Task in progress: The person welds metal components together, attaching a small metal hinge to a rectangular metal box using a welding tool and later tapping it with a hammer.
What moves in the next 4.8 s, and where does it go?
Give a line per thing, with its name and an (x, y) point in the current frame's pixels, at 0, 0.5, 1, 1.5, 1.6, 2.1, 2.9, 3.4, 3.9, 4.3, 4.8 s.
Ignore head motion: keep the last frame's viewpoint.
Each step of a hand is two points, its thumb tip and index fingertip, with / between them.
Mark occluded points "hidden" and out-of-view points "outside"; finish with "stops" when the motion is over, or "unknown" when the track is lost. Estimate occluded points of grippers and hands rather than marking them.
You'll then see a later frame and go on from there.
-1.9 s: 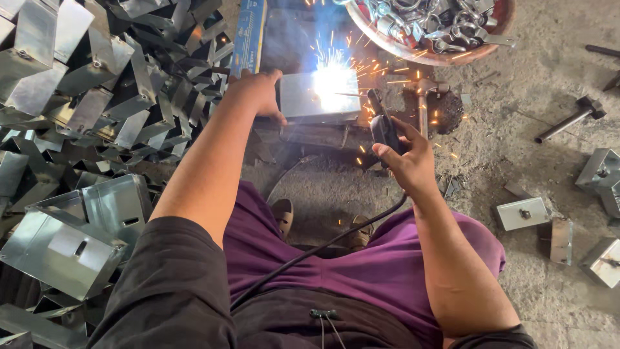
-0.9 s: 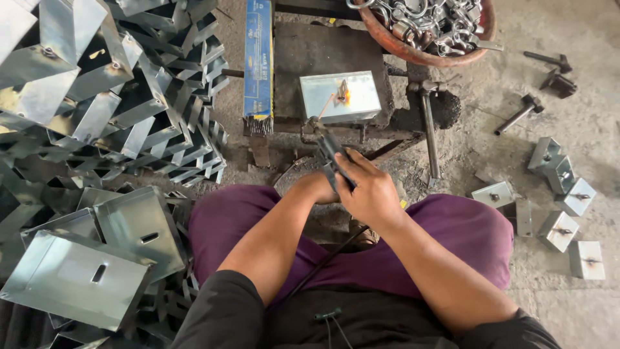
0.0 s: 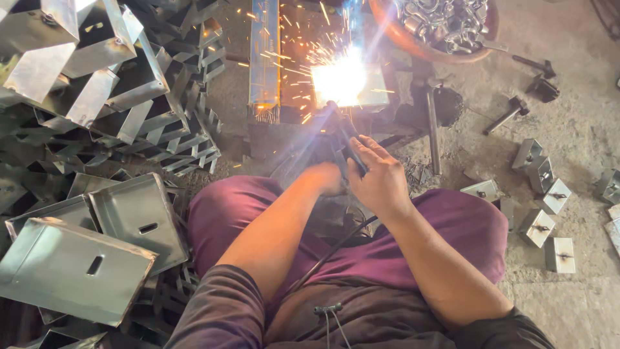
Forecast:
black welding electrode holder: (347, 141) (348, 139) (348, 140) (419, 122) (460, 112) (510, 240) (476, 250) stops
rectangular metal box with welded hinge: (349, 85) (349, 85) (349, 85) (349, 85) (349, 85) (336, 90) (509, 143) (484, 192) stops
rectangular slotted metal box: (76, 269) (76, 269) (76, 269) (76, 269) (76, 269) hidden hidden hidden outside (58, 228) (313, 130)
left hand: (346, 193)/(340, 182) (345, 195)/(337, 183) (341, 190)/(337, 183) (342, 194)/(343, 174) (346, 189)/(349, 168) (317, 121)/(321, 55) (576, 166)/outside (239, 122)/(226, 110) (26, 228)/outside (49, 210)/(34, 230) (324, 125)/(311, 130)
right hand: (351, 160)/(354, 138) (352, 158)/(354, 137) (352, 158)/(354, 136) (394, 136)/(406, 123) (450, 129)/(477, 100) (496, 232)/(483, 231) (467, 249)/(463, 260) (533, 209)/(525, 221) (378, 125)/(380, 130) (373, 130)/(374, 131) (389, 133)/(388, 136)

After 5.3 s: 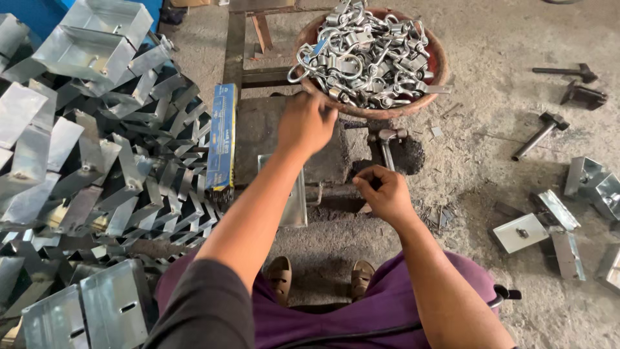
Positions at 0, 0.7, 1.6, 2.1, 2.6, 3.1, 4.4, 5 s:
metal ring hinge: (303, 66) (301, 62) (305, 192) (293, 184) (330, 179) (335, 152) (320, 148) (329, 153)
steel ball-peen hammer: (387, 151) (387, 151) (387, 151) (387, 151) (387, 151) (388, 161) (407, 130) (396, 147)
left hand: (333, 113)/(318, 110) (304, 79)/(294, 64) (307, 165)/(312, 168) (287, 161)/(290, 162) (323, 180)/(322, 183) (327, 155)/(323, 156) (313, 164)/(314, 166) (325, 173)/(322, 169)
right hand: (356, 181)/(358, 180) (361, 179)/(363, 176) (325, 207)/(323, 205) (322, 207)/(321, 210) (386, 174)/(375, 190) (393, 190)/(400, 175) (401, 171)/(412, 149) (392, 175)/(397, 159)

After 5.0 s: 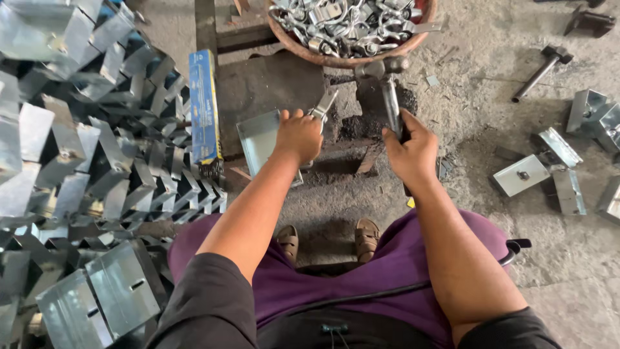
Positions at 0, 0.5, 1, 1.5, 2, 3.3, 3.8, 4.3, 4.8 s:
metal ring hinge: (319, 112) (329, 116) (329, 125) (326, 123) (331, 116) (319, 113) (321, 112) stops
steel ball-peen hammer: (389, 99) (375, 101) (370, 109) (360, 116) (394, 104) (374, 112) (363, 102) (351, 97) (344, 107)
left hand: (318, 135)/(315, 131) (309, 117)/(313, 112) (322, 126)/(317, 129) (317, 124)/(315, 124) (329, 113)/(324, 115) (303, 105)/(300, 92) (308, 96)/(308, 103) (309, 97)/(309, 100) (308, 103)/(310, 104)
right hand: (388, 130)/(393, 112) (382, 134)/(391, 108) (381, 140)/(390, 114) (374, 146)/(380, 117) (400, 134)/(406, 114) (381, 134)/(391, 116) (373, 133)/(383, 112) (362, 132)/(369, 112) (358, 137)/(365, 116)

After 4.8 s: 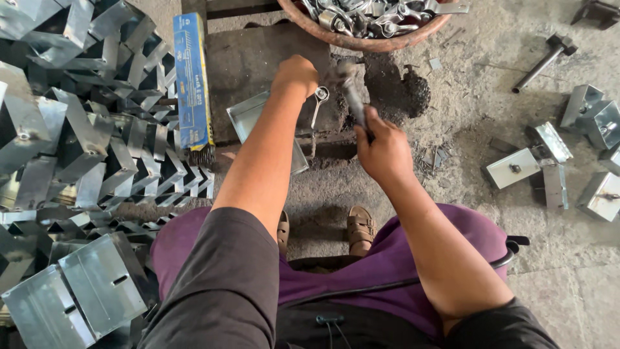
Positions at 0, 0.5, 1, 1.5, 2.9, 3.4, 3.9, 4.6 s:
metal ring hinge: (321, 94) (316, 95) (314, 97) (309, 97) (265, 126) (270, 129) stops
steel ball-peen hammer: (354, 99) (354, 95) (350, 110) (353, 96) (370, 112) (325, 124) (246, 178) (269, 172)
left hand: (304, 83)/(304, 85) (302, 83)/(302, 89) (302, 76)/(302, 88) (297, 82)/(298, 92) (257, 105)/(256, 106) (261, 106)/(259, 106) (263, 108)/(259, 105) (258, 111)/(245, 106)
right hand: (360, 129)/(369, 105) (358, 126)/(367, 104) (355, 131)/(361, 117) (354, 127)/(363, 108) (387, 128)/(396, 109) (374, 138)/(396, 106) (309, 181)/(316, 156) (326, 178)/(330, 156)

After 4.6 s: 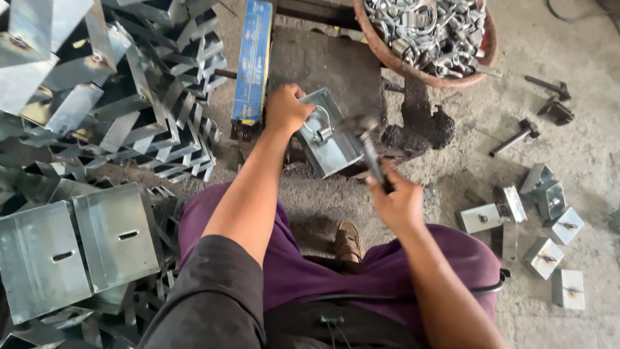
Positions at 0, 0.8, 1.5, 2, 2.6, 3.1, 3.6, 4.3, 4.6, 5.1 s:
black welding electrode holder: (504, 274) (504, 274) (504, 274) (509, 234) (519, 163) (403, 149) (394, 153) (389, 154) (387, 154) (391, 151)
rectangular slotted metal box: (326, 134) (344, 111) (350, 106) stops
metal ring hinge: (319, 127) (342, 107) (342, 103) (340, 97) (336, 96) (329, 98) (329, 98) (330, 98) hidden hidden
steel ball-peen hammer: (370, 153) (440, 150) (448, 160) stops
left hand: (314, 109)/(303, 101) (332, 164)/(339, 141) (345, 105)/(341, 99) (337, 92)/(334, 90) (332, 92)/(333, 90) (326, 95)/(325, 91) stops
right hand: (371, 181)/(378, 165) (424, 170)/(435, 157) (501, 263)/(505, 277) (488, 258)/(480, 254) (512, 161)/(503, 146) (378, 166)/(402, 140) (370, 172)/(394, 145) (364, 172)/(391, 145) (364, 175)/(389, 146) (369, 170)/(393, 141)

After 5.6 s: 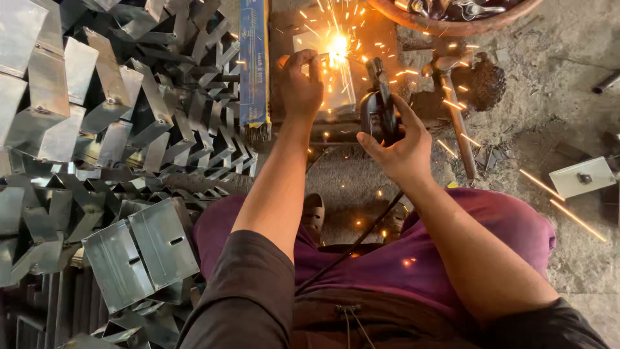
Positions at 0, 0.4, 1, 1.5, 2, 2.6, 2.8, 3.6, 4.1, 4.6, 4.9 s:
black welding electrode holder: (382, 111) (378, 114) (376, 115) (388, 107) (377, 113) (372, 117) (371, 116) (396, 101) (417, 90) (463, 91) (477, 88)
metal ring hinge: hidden hidden hidden (323, 64) (320, 64) hidden hidden (320, 65) (321, 67) (311, 75) (318, 80)
left hand: (315, 56)/(314, 54) (317, 58)/(315, 56) (315, 59)/(314, 55) (314, 60)/(310, 58) (312, 62)/(312, 59) (310, 62)/(308, 57) (311, 61)/(310, 53) (311, 62)/(308, 59) (348, 111)/(294, 97) (279, 97)/(309, 91) (287, 114)/(343, 105)
right hand: (360, 136)/(394, 94) (359, 139)/(388, 97) (358, 142)/(389, 101) (367, 131)/(398, 95) (357, 138)/(389, 99) (355, 142)/(385, 101) (353, 140)/(383, 96) (372, 123)/(406, 86) (394, 113)/(423, 79) (444, 113)/(472, 82) (463, 104)/(482, 74)

